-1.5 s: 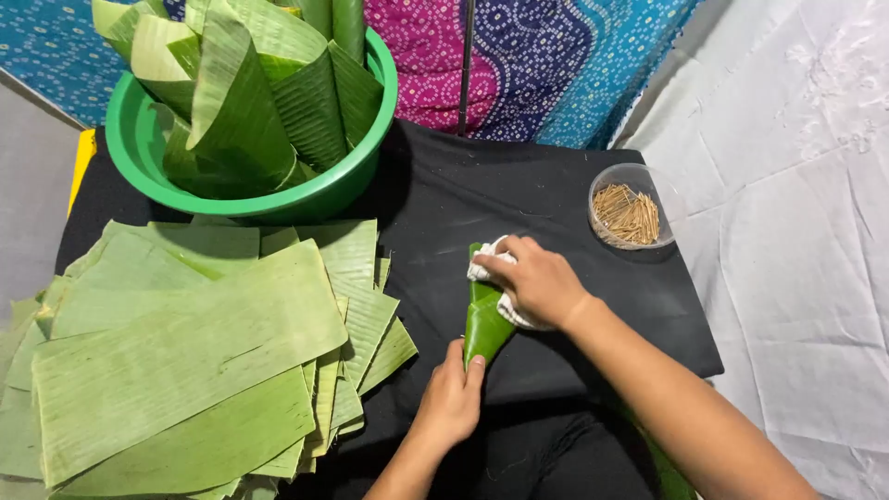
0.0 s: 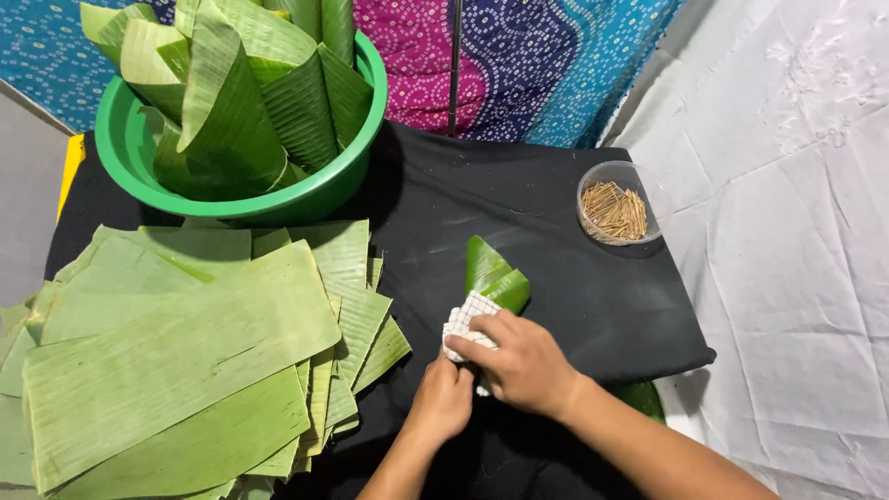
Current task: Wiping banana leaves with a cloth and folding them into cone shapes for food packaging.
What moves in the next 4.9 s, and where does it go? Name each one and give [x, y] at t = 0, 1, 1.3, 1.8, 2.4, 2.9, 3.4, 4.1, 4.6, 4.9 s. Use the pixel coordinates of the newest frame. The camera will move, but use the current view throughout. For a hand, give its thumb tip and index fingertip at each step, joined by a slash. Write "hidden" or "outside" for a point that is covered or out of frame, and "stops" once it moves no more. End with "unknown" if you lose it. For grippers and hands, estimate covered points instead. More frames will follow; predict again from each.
folded banana leaf cone: [489, 289] [493, 305] [506, 310] [494, 335] [394, 227] [290, 45] [299, 97] [310, 134] stops
white checkered cloth: [471, 326] [600, 279] [624, 291] stops
banana leaf strip with a slit: [181, 356] [181, 356] [181, 356] [181, 356] [181, 356] [181, 356] [181, 356] [181, 356] [212, 348] [213, 349]
left hand: [461, 372]/[466, 352] [469, 361]/[471, 351] [481, 375]/[483, 347] [472, 394]/[469, 366] [398, 294]/[386, 254] [303, 104]/[274, 93] [289, 128]/[223, 43] [187, 290]/[179, 268] [145, 411]/[81, 404] [138, 415]/[57, 403]
right hand: [475, 365]/[451, 340] [584, 302]/[593, 274] [508, 364]/[512, 342] [494, 389]/[486, 361] [430, 282]/[421, 218] [336, 118]/[322, 71] [316, 137]/[306, 60] [362, 214]/[368, 194] [362, 302]/[368, 271] [369, 304]/[366, 283]

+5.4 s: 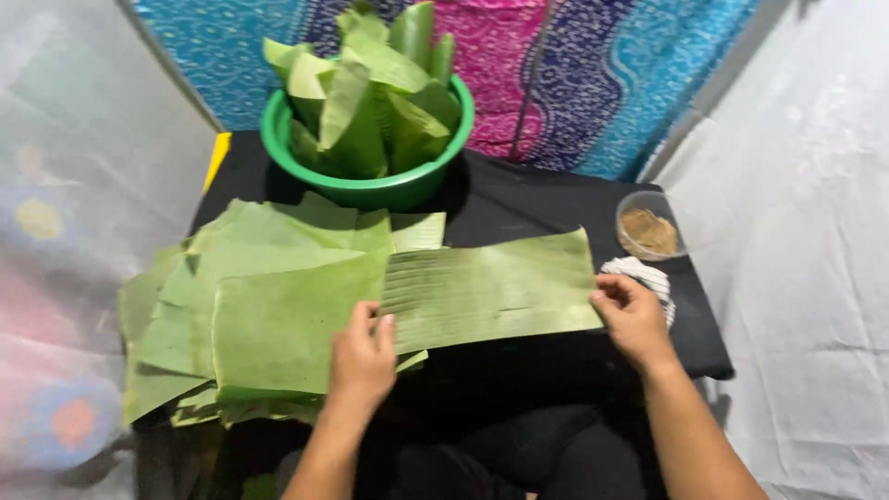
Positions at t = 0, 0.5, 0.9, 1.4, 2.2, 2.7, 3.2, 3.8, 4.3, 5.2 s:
white checkered cloth: [642, 279] [642, 279] [642, 279] [642, 279] [664, 288] [551, 303] [574, 305] [499, 304] [625, 281] [652, 312]
banana leaf strip with a slit: [490, 290] [503, 308] [469, 307] [543, 301] [558, 303] [571, 315] stops
left hand: [388, 318]/[383, 312] [414, 313]/[414, 308] [381, 311]/[384, 307] [470, 318]/[459, 310] [469, 324]/[454, 313] [475, 321]/[474, 349] [474, 326]/[469, 331] [474, 326]/[469, 336] [478, 323]/[472, 332] [480, 322]/[475, 332]
right hand: [594, 297]/[593, 284] [580, 315]/[596, 290] [539, 322]/[553, 292] [607, 318]/[617, 300] [692, 285]/[685, 288] [561, 286]/[573, 265] [563, 314]/[557, 299] [504, 318]/[495, 287] [622, 293]/[616, 270] [623, 339]/[615, 307]

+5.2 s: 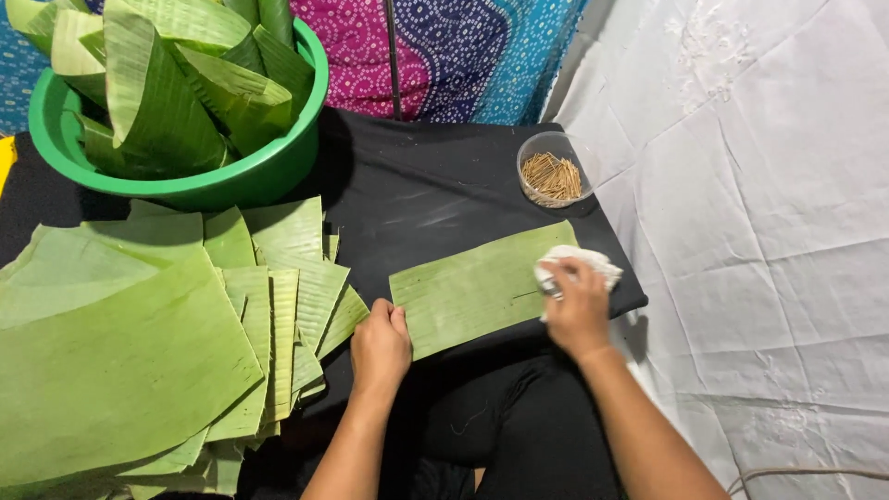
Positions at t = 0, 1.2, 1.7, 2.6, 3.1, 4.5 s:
white checkered cloth: [576, 269] [577, 235] [487, 291] [451, 288] [581, 249] [476, 268]
right hand: [553, 300]/[542, 267] [572, 247]/[570, 225] [477, 323]/[465, 286] [448, 317]/[428, 285] [579, 276]/[566, 243] [461, 296]/[465, 264]

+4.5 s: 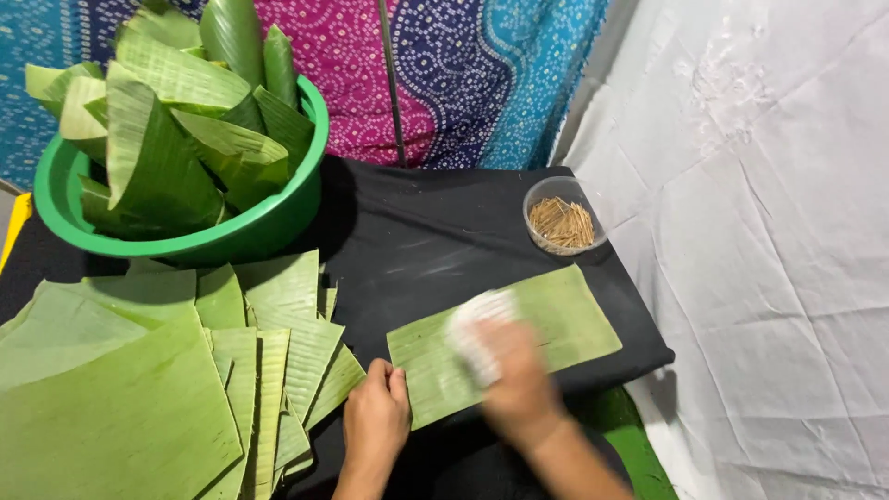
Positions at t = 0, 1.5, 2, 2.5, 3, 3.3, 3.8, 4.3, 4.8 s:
white checkered cloth: [479, 331] [581, 381] [682, 280] [442, 355] [600, 304] [564, 307] [516, 311] [511, 304] [537, 294]
banana leaf strip with a slit: [503, 343] [529, 403] [511, 323] [516, 324] [501, 338] [507, 346] stops
left hand: [397, 375]/[392, 384] [487, 440]/[498, 430] [402, 346]/[400, 353] [411, 362]/[406, 375] [412, 359]/[405, 376] [418, 364]/[411, 375] [414, 361]/[401, 358] [416, 366]/[392, 331] [411, 366]/[390, 333]
right hand: [463, 361]/[467, 326] [590, 413]/[559, 377] [667, 289]/[685, 255] [430, 378]/[420, 346] [574, 321]/[568, 289] [563, 319]/[557, 296] [507, 345]/[498, 309] [510, 325]/[498, 296] [533, 320]/[516, 290]

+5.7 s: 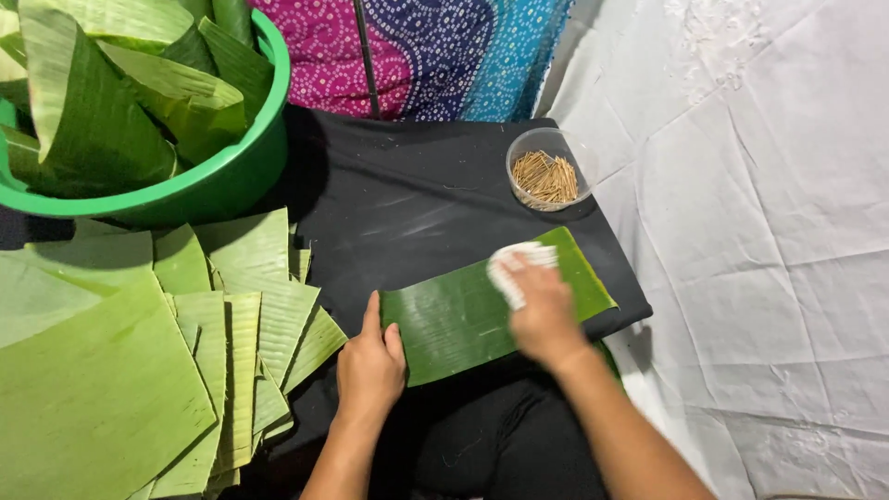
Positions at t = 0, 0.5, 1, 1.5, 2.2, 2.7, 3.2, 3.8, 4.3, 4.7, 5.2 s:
white checkered cloth: [517, 269] [451, 304] [582, 263] [412, 325] [544, 279] [569, 295] [600, 242] [610, 272] stops
banana leaf strip with a slit: [493, 308] [499, 306] [489, 310] [500, 304] [490, 310] [488, 311] [487, 310] [480, 314] [478, 294] [490, 334] [487, 336]
left hand: [391, 331]/[370, 298] [392, 332]/[372, 299] [396, 331]/[378, 295] [388, 335]/[377, 296] [396, 329]/[382, 296] [394, 331]/[381, 295] [392, 332]/[378, 300] [389, 339]/[387, 323] [359, 330]/[376, 320] [369, 363]/[381, 342] [396, 300]/[360, 286]
right hand: [517, 297]/[501, 262] [444, 343]/[426, 301] [577, 297]/[563, 255] [403, 362]/[390, 316] [553, 296]/[531, 263] [568, 309]/[553, 282] [577, 261]/[578, 232] [532, 274]/[532, 266] [591, 266]/[567, 248] [622, 382]/[595, 349] [607, 379]/[575, 364]

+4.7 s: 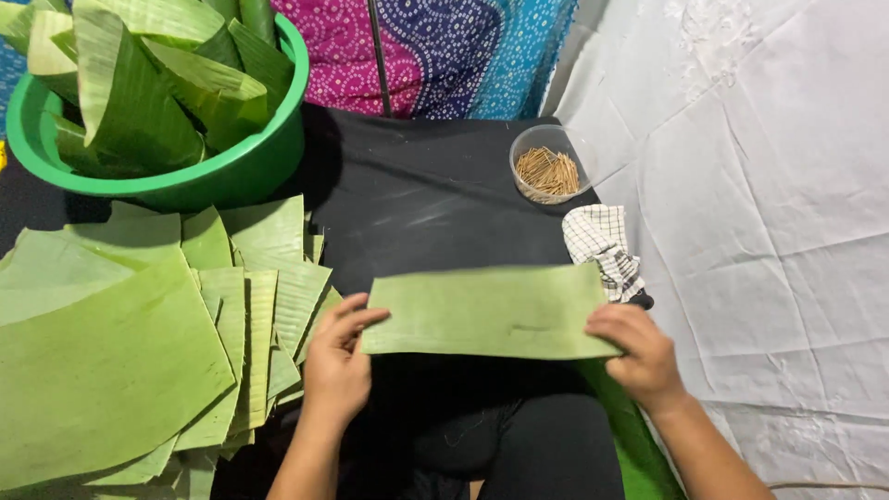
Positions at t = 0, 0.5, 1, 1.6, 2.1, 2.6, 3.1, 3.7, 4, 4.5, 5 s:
banana leaf strip with a slit: [489, 312] [486, 316] [483, 305] [481, 292] [473, 288] [469, 333] [476, 334] [471, 328] [465, 315] [447, 334] [512, 285]
left hand: [375, 337]/[386, 318] [401, 281]/[367, 268] [414, 282]/[400, 287] [482, 367]/[476, 353] [532, 386]/[506, 347] [368, 318]/[465, 325] [435, 338]/[444, 309] [424, 336]/[436, 311] [402, 312]/[411, 297] [431, 285]/[436, 279] [388, 320]/[404, 299]
right hand: [615, 361]/[589, 329] [600, 357]/[569, 342] [549, 292]/[541, 246] [518, 252]/[509, 248] [503, 285]/[504, 277] [516, 376]/[517, 370] [533, 362]/[503, 343] [540, 352]/[513, 354] [568, 338]/[535, 326] [512, 289]/[530, 217] [597, 242]/[592, 228]

